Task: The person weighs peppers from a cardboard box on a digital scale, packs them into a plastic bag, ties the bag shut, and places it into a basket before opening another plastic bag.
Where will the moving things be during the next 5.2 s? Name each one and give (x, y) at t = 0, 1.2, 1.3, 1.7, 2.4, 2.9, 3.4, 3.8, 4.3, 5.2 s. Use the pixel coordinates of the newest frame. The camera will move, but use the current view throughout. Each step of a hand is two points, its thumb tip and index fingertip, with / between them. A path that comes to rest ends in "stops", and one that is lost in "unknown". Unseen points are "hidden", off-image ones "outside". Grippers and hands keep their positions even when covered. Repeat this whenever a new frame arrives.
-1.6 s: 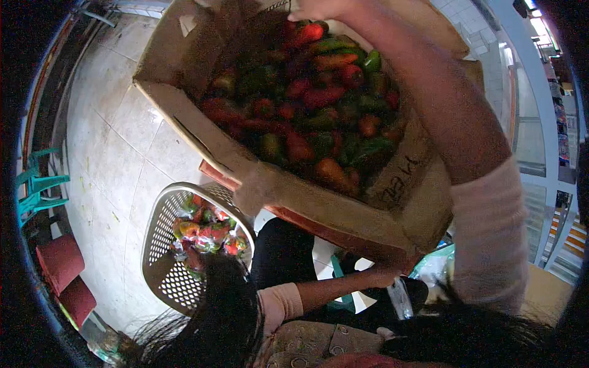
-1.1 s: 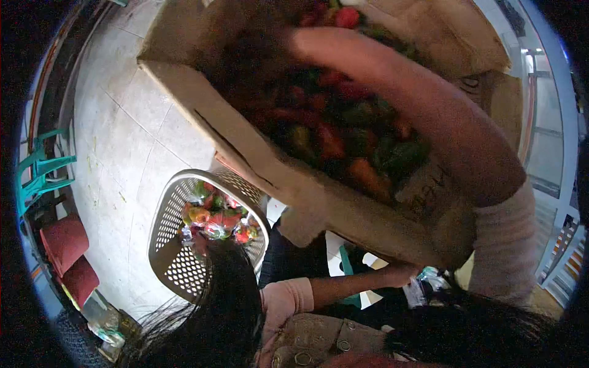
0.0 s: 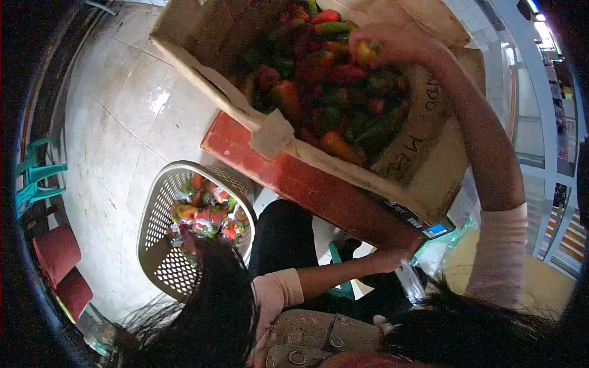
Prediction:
clear plastic bag: (410, 282) (407, 283) (407, 284) (407, 283) (397, 291) (398, 292) (407, 294) (403, 290) (395, 292) (398, 292)
yellowish-green pepper: (366, 52) (399, 80) (394, 79) (429, 129) (467, 216) (468, 191) stops
orange-red pepper: hidden (373, 59) (368, 60) (346, 74) (480, 179) (468, 186) stops
left hand: (408, 258)/(404, 259) (399, 263)/(399, 264) (397, 263)/(399, 264) (402, 262)/(400, 262) (394, 268)/(393, 265) (394, 270)/(394, 268) (405, 260)/(417, 248) (402, 258)/(409, 253) (388, 271)/(390, 268) (390, 268)/(393, 266)
right hand: (370, 64)/(355, 47) (364, 65)/(366, 65) (360, 70)/(355, 62) (339, 83)/(325, 71) (462, 174)/(471, 155) (472, 170)/(480, 162) (272, 69)/(272, 58) (279, 84)/(284, 71) (532, 150)/(522, 134) (482, 222)/(495, 210)

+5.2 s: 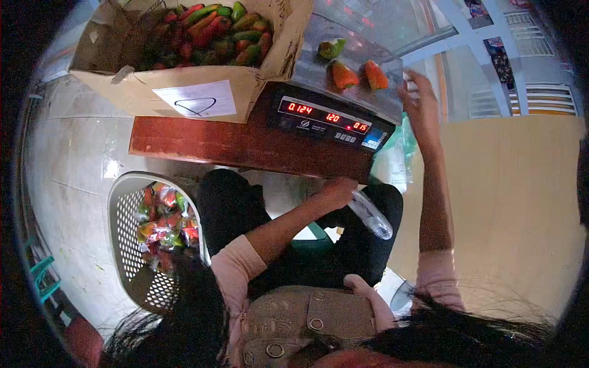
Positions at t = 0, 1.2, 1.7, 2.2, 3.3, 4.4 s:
clear plastic bag: (371, 215) (365, 218) (367, 214) (366, 218) (359, 227) (358, 223)
small bright green pepper: (238, 11) (238, 11) (238, 11) (206, 19) (367, 69) (354, 72)
left hand: (349, 194)/(351, 191) (356, 186)/(362, 182) (354, 185)/(361, 179) (356, 186)/(358, 183) (349, 199)/(355, 197) (353, 191)/(356, 190)
right hand: (398, 89)/(407, 73) outside (253, 32)/(256, 28) (209, 25)/(219, 25) (382, 72)/(372, 59) outside

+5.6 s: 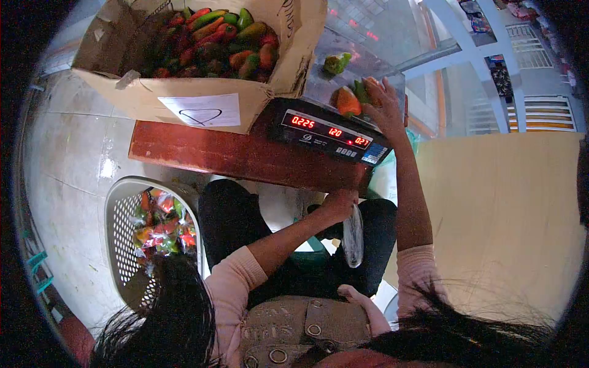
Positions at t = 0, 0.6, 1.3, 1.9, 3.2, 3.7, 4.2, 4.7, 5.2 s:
clear plastic bag: (353, 236) (353, 235) (326, 218) (367, 243) (388, 233) (363, 229) (333, 240) (322, 225) (325, 219)
orange-red pepper: (373, 90) (368, 154) (353, 239) (365, 268) hidden hidden (326, 249) hidden hidden
orange-red pepper: (347, 101) (347, 101) (347, 101) (347, 101) (347, 101) (347, 101) (347, 101) (347, 101) (325, 83)
small bright green pepper: (361, 92) (363, 90) (380, 250) (395, 281) (402, 238) (375, 245) (348, 251) hidden hidden
left hand: (350, 207)/(354, 203) (349, 206)/(351, 204) (330, 187)/(331, 180) (363, 243)/(373, 239) (381, 268)/(390, 261) (364, 255)/(366, 247) (326, 234)/(325, 228) (316, 215)/(314, 212) (317, 211)/(316, 210)
right hand: (364, 105)/(365, 80) (362, 99)/(360, 77) (371, 249)/(361, 221) (382, 261)/(372, 247) (389, 225)/(380, 210) (375, 223)/(358, 212) (325, 244)/(326, 228) (357, 173)/(358, 161) (328, 77)/(336, 51)

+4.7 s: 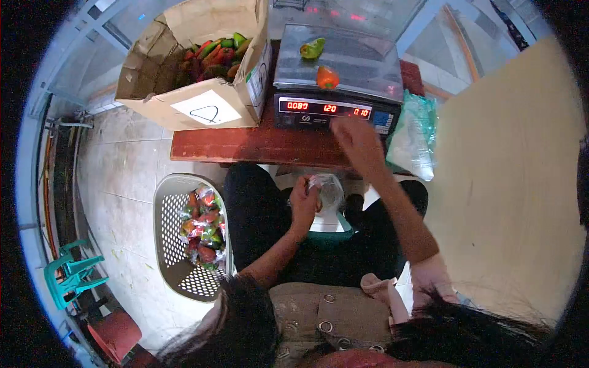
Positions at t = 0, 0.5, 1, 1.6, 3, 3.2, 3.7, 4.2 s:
clear plastic bag: (326, 195) (326, 188) (324, 190) (326, 193) (314, 187) (318, 189) (315, 196) (328, 200)
yellowish-green pepper: (312, 49) (312, 49) (312, 49) (312, 49) (314, 52) (341, 127) hidden hidden
orange-red pepper: (327, 77) (310, 70) (384, 126) hidden hidden hidden hidden hidden
left hand: (317, 185)/(316, 182) (316, 180)/(317, 180) (314, 183)/(313, 180) (321, 193)/(319, 187) (300, 175)/(306, 177) (305, 179)/(310, 179) (329, 200)/(325, 194) (312, 191)/(316, 192)
right hand: (335, 133)/(336, 122) (305, 63)/(300, 40) (401, 119)/(385, 115) (324, 192)/(313, 191) (305, 51)/(306, 44) (339, 125)/(348, 112) (318, 207)/(317, 191) (320, 214)/(319, 193)

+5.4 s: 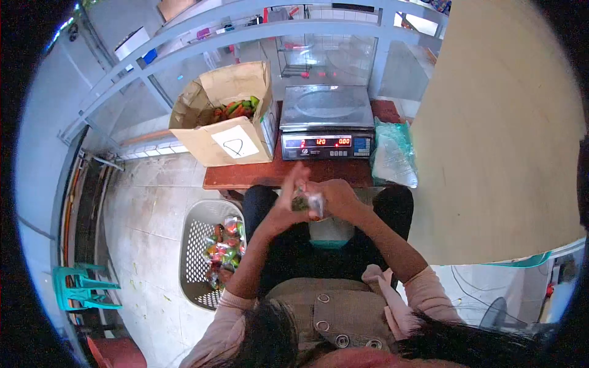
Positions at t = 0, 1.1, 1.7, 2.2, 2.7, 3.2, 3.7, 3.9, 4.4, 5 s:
clear plastic bag: (309, 202) (351, 226) (346, 255) (317, 255) (322, 222) (326, 201) (318, 214) (313, 221) (323, 206) (331, 144)
left hand: (318, 206)/(311, 180) (345, 226)/(347, 207) (343, 235)/(345, 168) (315, 209)/(323, 211) (332, 231)/(344, 220) (320, 196)/(318, 202) (318, 204)/(323, 197) (315, 210)/(320, 204) (317, 208)/(315, 199) (314, 129)/(314, 137)
right hand: (313, 203)/(311, 193) (326, 235)/(324, 223) (323, 219)/(321, 206) (313, 223)/(306, 210) (311, 201)/(301, 183) (367, 127)/(365, 120) (329, 198)/(329, 193) (328, 208)/(332, 203) (367, 199)/(368, 194) (311, 180)/(303, 173)

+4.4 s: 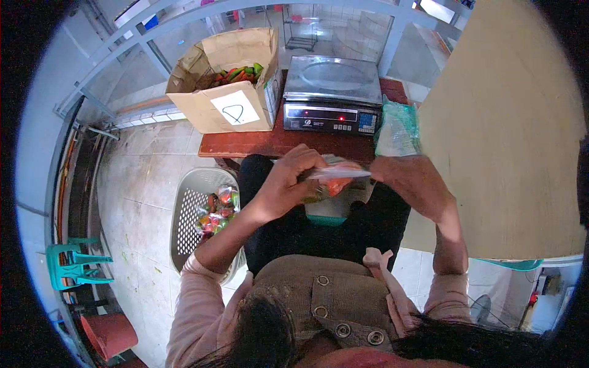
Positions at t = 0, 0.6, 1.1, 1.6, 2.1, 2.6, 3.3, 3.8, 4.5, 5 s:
clear plastic bag: (331, 180) (342, 114) (346, 175) (401, 188) (363, 157) (371, 153) (332, 132) (373, 226) (326, 175) (277, 171)
left hand: (324, 182)/(322, 172) (326, 96)/(325, 105) (343, 184)/(343, 172) (389, 149)/(386, 140) (354, 146)/(351, 139) (371, 138)/(364, 132) (331, 133)/(328, 130) (369, 192)/(365, 186) (327, 167)/(321, 163) (271, 166)/(268, 163)
right hand: (380, 177)/(380, 172) (317, 151)/(309, 143) (367, 160)/(370, 152) (376, 167)/(351, 183) (386, 165)/(383, 158) (352, 179)/(340, 196) (339, 166)/(327, 172) (375, 166)/(364, 168) (332, 163)/(337, 161) (276, 153)/(279, 161)

